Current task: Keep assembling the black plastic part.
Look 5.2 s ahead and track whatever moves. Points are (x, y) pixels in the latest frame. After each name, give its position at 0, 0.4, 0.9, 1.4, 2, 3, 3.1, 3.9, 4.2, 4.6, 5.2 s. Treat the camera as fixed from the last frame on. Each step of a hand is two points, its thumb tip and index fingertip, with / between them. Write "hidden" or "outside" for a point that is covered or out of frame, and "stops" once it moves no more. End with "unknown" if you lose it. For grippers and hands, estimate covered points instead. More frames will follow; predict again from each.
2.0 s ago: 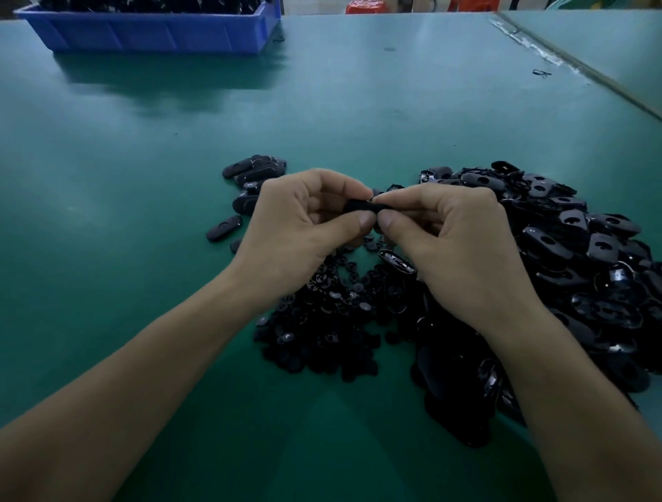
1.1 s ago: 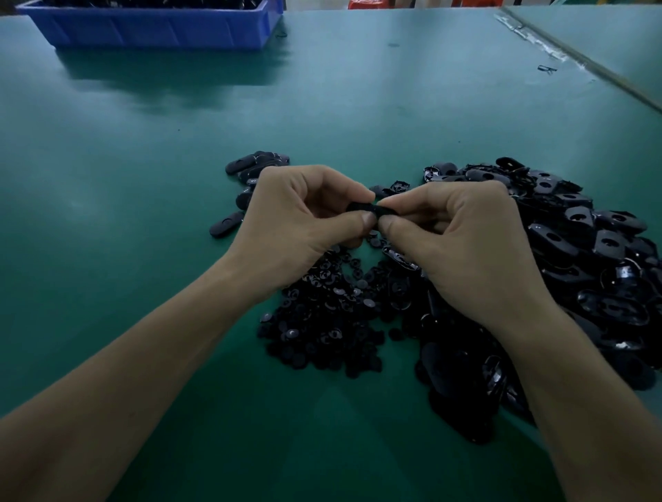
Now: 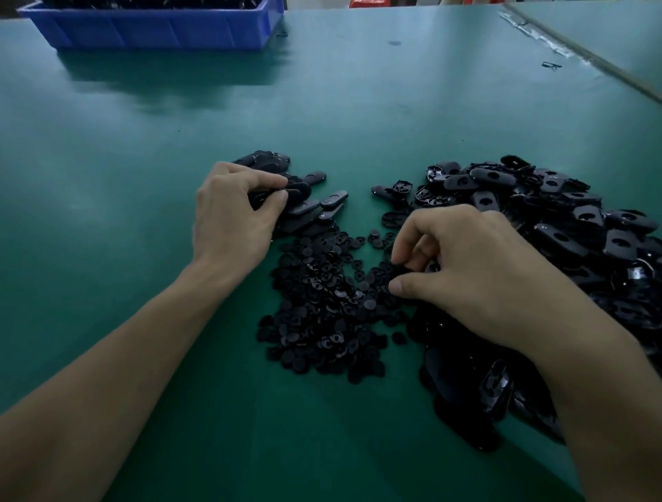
black oval plastic shell: (403, 270) (398, 212) (383, 216) (378, 208) (343, 174) (348, 175) (349, 176) (354, 184) (355, 182) (360, 185) (364, 196)
left hand: (283, 188)/(286, 171) (342, 179)/(344, 191) (381, 207)/(378, 211) (360, 197)/(367, 197) (349, 181)/(352, 185) (338, 178)/(352, 161) (339, 178)/(353, 161) (348, 186)/(356, 170) (348, 185)/(355, 169) (351, 186)/(359, 174) (353, 197)/(365, 184)
right hand: (381, 286)/(397, 268) (381, 214)/(388, 219) (384, 222)/(391, 192) (397, 209)/(394, 191) (371, 235)/(365, 224) (380, 231)/(380, 234) (379, 230)/(372, 232) (384, 247)/(365, 224) (373, 245)/(354, 224) (373, 236)/(381, 197) (397, 219)/(379, 204)

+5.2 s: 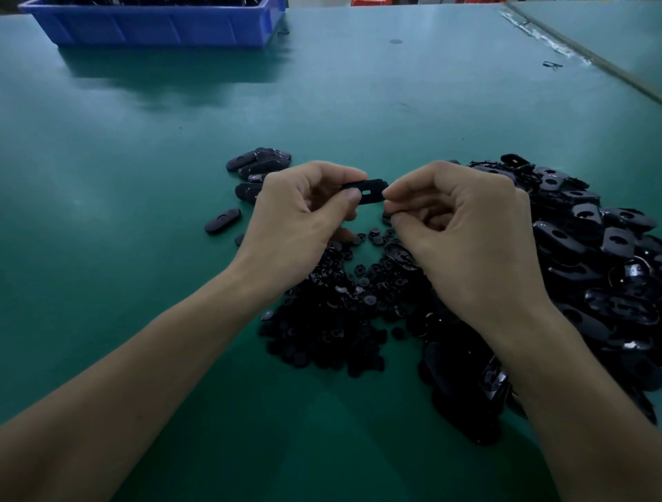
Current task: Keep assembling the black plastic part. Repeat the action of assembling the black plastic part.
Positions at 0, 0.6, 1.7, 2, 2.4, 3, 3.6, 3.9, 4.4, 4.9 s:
black oval plastic shell: (365, 191) (383, 192) (385, 195) (386, 194) (373, 198) (372, 199) (377, 205) (376, 205) (299, 183) (276, 193)
black oval plastic shell: (401, 258) (401, 258) (401, 258) (401, 258) (401, 258) (401, 258) (401, 258) (401, 258) (404, 256) (396, 238)
left hand: (354, 193)/(367, 180) (376, 206)/(386, 185) (380, 210)/(390, 184) (382, 210)/(392, 185) (379, 213)/(389, 193) (380, 210)/(384, 192) (378, 216)/(383, 200) (376, 215)/(379, 200) (301, 177)/(292, 169) (292, 186)/(283, 179)
right hand: (398, 214)/(380, 199) (393, 194)/(399, 172) (389, 192)/(402, 189) (392, 193)/(406, 189) (383, 195)/(384, 187) (388, 195)/(377, 165) (388, 212)/(386, 200) (387, 211)/(384, 197) (387, 243)/(374, 227) (421, 221)/(387, 203)

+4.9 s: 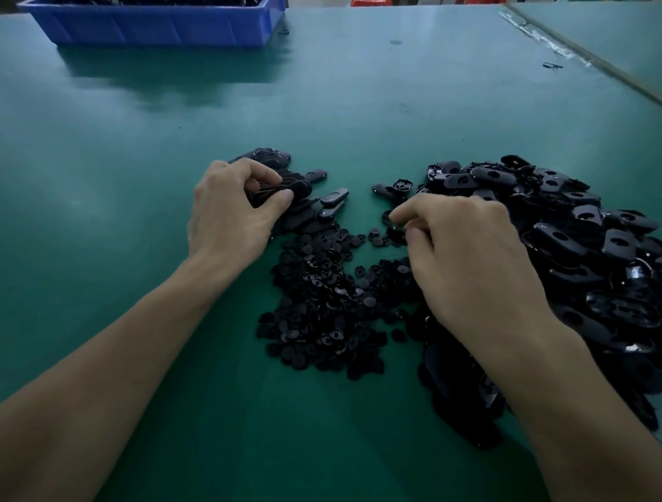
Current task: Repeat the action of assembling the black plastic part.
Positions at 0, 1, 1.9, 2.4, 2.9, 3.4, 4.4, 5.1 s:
black oval plastic shell: (395, 240) (377, 200) (353, 190) (368, 199) (377, 202) (378, 204) (371, 208) (371, 208)
left hand: (291, 187)/(282, 179) (369, 207)/(371, 192) (342, 192)/(343, 183) (352, 200)/(358, 187) (369, 214)/(377, 196) (371, 216)/(380, 197) (374, 226)/(382, 202) (371, 218)/(373, 199)
right hand: (420, 223)/(386, 204) (386, 203)/(388, 186) (363, 242)/(357, 246) (386, 203)/(388, 187) (382, 202)/(384, 198) (382, 210)/(383, 205) (383, 212)/(385, 208) (381, 216)/(374, 194)

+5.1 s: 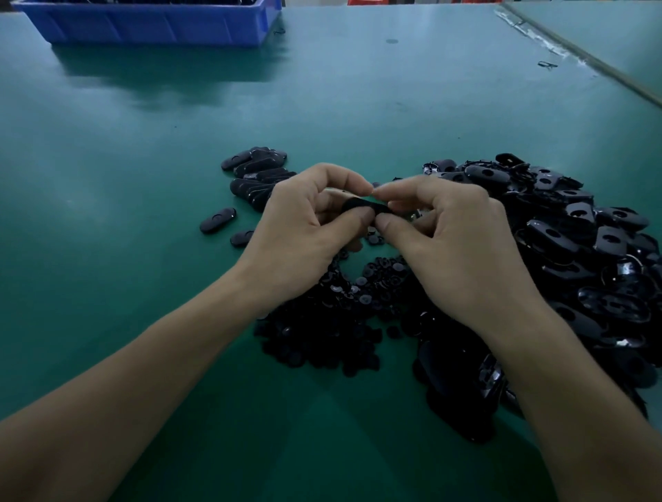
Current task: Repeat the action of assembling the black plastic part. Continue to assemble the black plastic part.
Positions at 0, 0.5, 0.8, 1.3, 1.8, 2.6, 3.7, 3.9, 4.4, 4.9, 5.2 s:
black oval plastic shell: (366, 207) (371, 211) (372, 212) (368, 212) (280, 181) (259, 191) hidden hidden hidden hidden hidden
black oval plastic shell: hidden hidden hidden (385, 191) (385, 191) hidden (358, 197) (363, 194) (346, 179) (348, 180) (345, 186)
left hand: (367, 216)/(369, 198) (370, 220)/(373, 202) (372, 224)/(376, 207) (367, 220)/(370, 205) (279, 172)/(278, 165) (270, 174)/(269, 163) (348, 185)/(344, 186) (346, 186)/(345, 185) (334, 180)/(335, 177) (333, 179)/(334, 174) (335, 184)/(341, 173)
right hand: (377, 215)/(369, 192) (378, 217)/(378, 213) (378, 220)/(382, 223) (379, 218)/(377, 221) (411, 188)/(390, 176) (383, 193)/(366, 179) (359, 198)/(357, 177) (374, 197)/(374, 182) (358, 249)/(351, 252) (349, 272)/(346, 276) (353, 271)/(353, 276)

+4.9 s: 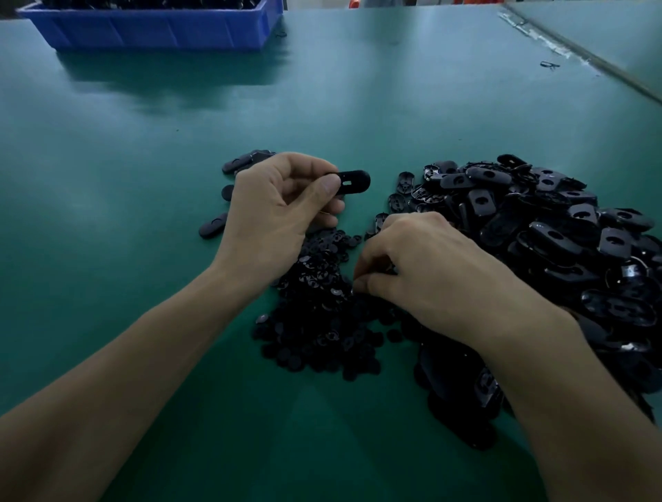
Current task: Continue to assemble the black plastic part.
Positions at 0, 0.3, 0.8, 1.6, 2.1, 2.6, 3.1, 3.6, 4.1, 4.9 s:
black oval plastic shell: (348, 182) (344, 188) (359, 195) (362, 202) (363, 203) (357, 203) (358, 207) (365, 204) (367, 209) (357, 205)
left hand: (332, 181)/(333, 176) (335, 187)/(341, 176) (349, 204)/(354, 183) (361, 212)/(369, 188) (365, 214)/(374, 189) (360, 213)/(373, 195) (365, 215)/(374, 204) (361, 213)/(370, 198) (372, 222)/(372, 204) (348, 209)/(351, 195)
right hand: (349, 275)/(346, 278) (353, 274)/(353, 279) (382, 195)/(372, 186) (373, 207)/(372, 200) (373, 202)/(371, 198) (368, 209)/(373, 205) (366, 207)/(379, 209) (374, 206)/(373, 207) (374, 213)/(378, 213) (393, 201)/(370, 189)

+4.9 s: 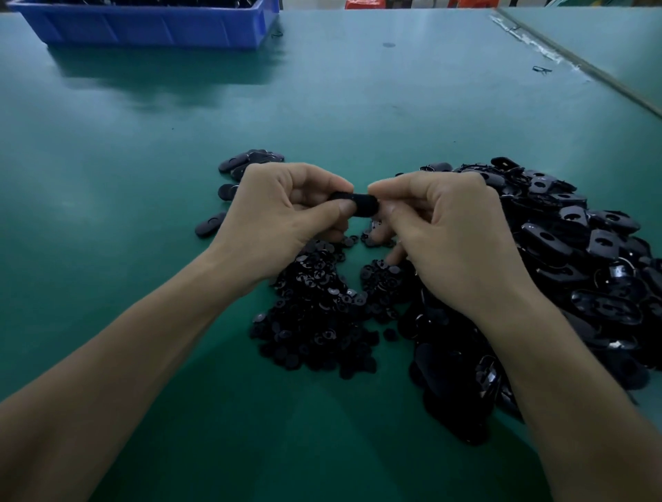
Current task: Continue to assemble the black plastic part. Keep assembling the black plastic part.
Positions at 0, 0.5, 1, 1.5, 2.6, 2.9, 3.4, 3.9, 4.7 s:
black oval plastic shell: (355, 204) (280, 186) (265, 196) hidden hidden hidden hidden hidden hidden
black oval plastic shell: hidden (382, 217) (371, 209) (359, 200) (331, 167) (326, 178) (316, 180) (331, 185) (357, 200)
small black round button: hidden hidden hidden hidden hidden hidden hidden (366, 220) (371, 205)
left hand: (346, 208)/(349, 195) (271, 177)/(275, 172) (276, 188)/(278, 177) (348, 188)/(346, 179) (345, 183)/(336, 185) (343, 194)/(326, 197) (338, 197)/(302, 200) (348, 206)/(332, 191) (352, 214)/(362, 193)
right hand: (391, 200)/(368, 188) (392, 217)/(378, 209) (392, 215)/(371, 198) (368, 190)/(359, 179) (356, 235)/(349, 236) (339, 249)/(344, 241) (338, 251)/(339, 246) (366, 217)/(359, 215) (373, 206)/(371, 201)

